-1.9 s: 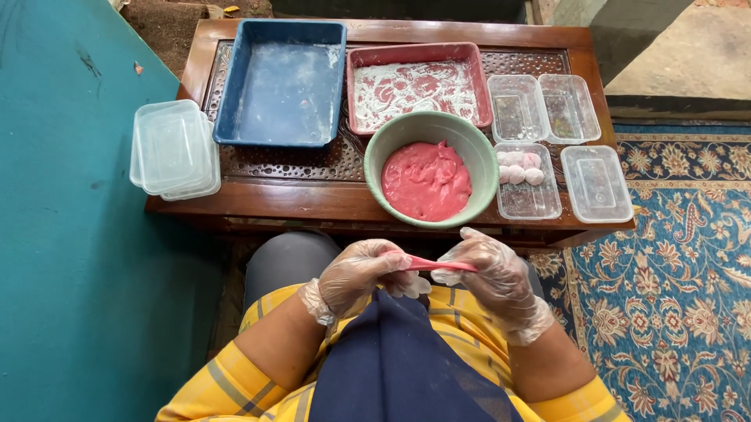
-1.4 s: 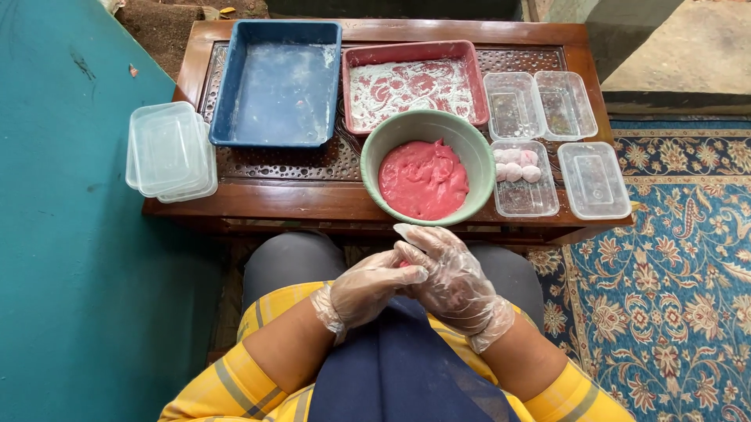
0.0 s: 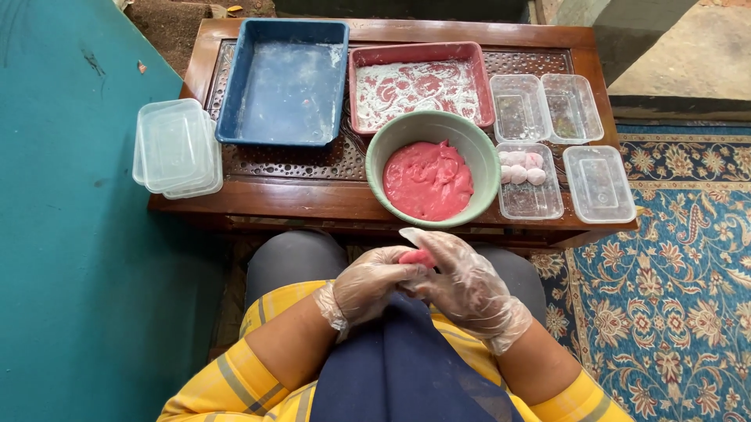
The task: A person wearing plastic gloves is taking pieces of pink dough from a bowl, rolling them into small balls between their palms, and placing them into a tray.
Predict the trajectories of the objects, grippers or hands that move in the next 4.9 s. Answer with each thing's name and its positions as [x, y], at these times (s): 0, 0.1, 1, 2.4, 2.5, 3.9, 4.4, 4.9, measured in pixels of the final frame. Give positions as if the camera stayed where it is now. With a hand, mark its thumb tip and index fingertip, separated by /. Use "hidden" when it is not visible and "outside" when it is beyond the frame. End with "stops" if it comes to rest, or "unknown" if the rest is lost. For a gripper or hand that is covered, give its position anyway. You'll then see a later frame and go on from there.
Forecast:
small piece of pink dough: [415, 258] [415, 257] [434, 255] [434, 260] [423, 269] hidden [412, 268] [438, 264]
left hand: [429, 270]/[416, 269] [429, 270]/[423, 270] [412, 248]/[437, 252] [413, 244]/[431, 260] [423, 251]/[440, 266] [431, 265]/[435, 269] [436, 270]/[427, 279] [409, 261]/[412, 267]
right hand: [406, 288]/[416, 229] [420, 280]/[432, 225] [444, 260]/[449, 245] [457, 265]/[457, 247] [420, 273]/[418, 248] [405, 279]/[408, 243] [408, 286]/[409, 261] [463, 279]/[454, 263]

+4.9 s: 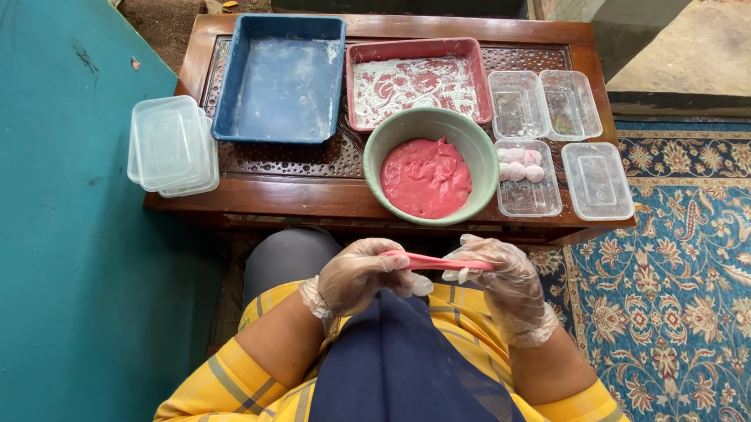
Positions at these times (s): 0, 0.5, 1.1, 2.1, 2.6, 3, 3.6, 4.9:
small piece of pink dough: [437, 263] [406, 257] [430, 272] [406, 258] [412, 281] [397, 280] [397, 302] [446, 232]
left hand: [407, 260]/[410, 266] [430, 260]/[427, 269] [422, 272]/[419, 279] [427, 263]/[438, 240] [369, 221]/[410, 206] [410, 253]/[414, 212] [423, 287]/[435, 237] [371, 242]/[429, 236]
right hand: [461, 278]/[452, 262] [401, 282]/[404, 248] [433, 283]/[432, 273] [397, 280]/[400, 249] [397, 281]/[400, 264] [388, 278]/[403, 239] [435, 250]/[439, 227] [437, 235]/[425, 236]

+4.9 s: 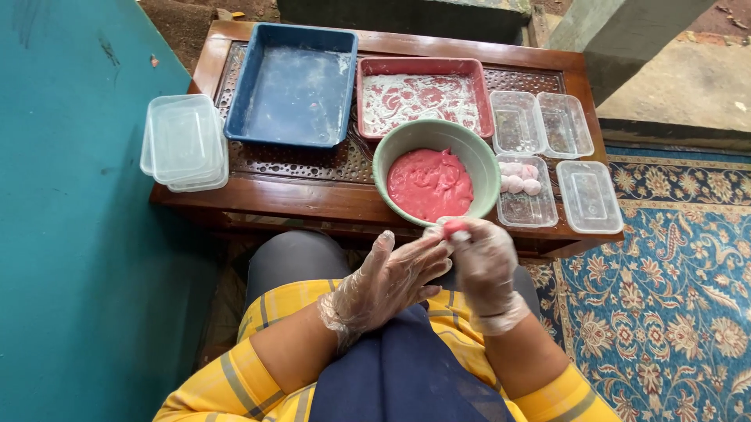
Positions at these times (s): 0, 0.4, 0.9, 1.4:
small piece of pink dough: [455, 229] [460, 242] [480, 227] [439, 252]
left hand: [385, 235]/[438, 233] [377, 222]/[446, 234] [373, 221]/[431, 252] [383, 215]/[420, 205]
right hand: [447, 232]/[435, 232] [463, 235]/[461, 234] [488, 220]/[478, 228] [444, 259]/[434, 250]

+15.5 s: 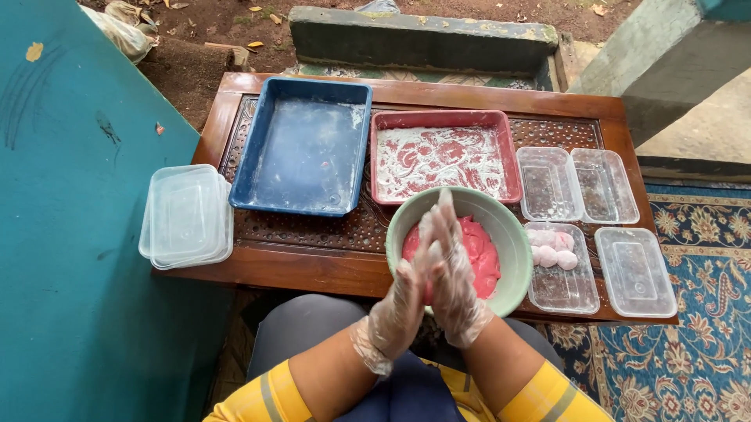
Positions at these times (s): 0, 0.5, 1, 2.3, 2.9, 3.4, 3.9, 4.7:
small piece of pink dough: [429, 287] [427, 282] [424, 277] [411, 175] [385, 167] [413, 177] [428, 174] [391, 189]
left hand: [396, 243]/[427, 216] [411, 249]/[419, 213] [404, 245]/[413, 198] [367, 185]/[372, 165] [365, 183]/[371, 168] [365, 186]/[372, 174] [365, 187]/[374, 179] [362, 205]/[372, 194]
right hand: [446, 225]/[441, 200] [420, 271]/[419, 219] [425, 268]/[421, 245] [409, 178]/[415, 180] [383, 172]/[388, 168] [409, 180]/[409, 185] [427, 178]/[424, 177] [402, 186]/[388, 192]

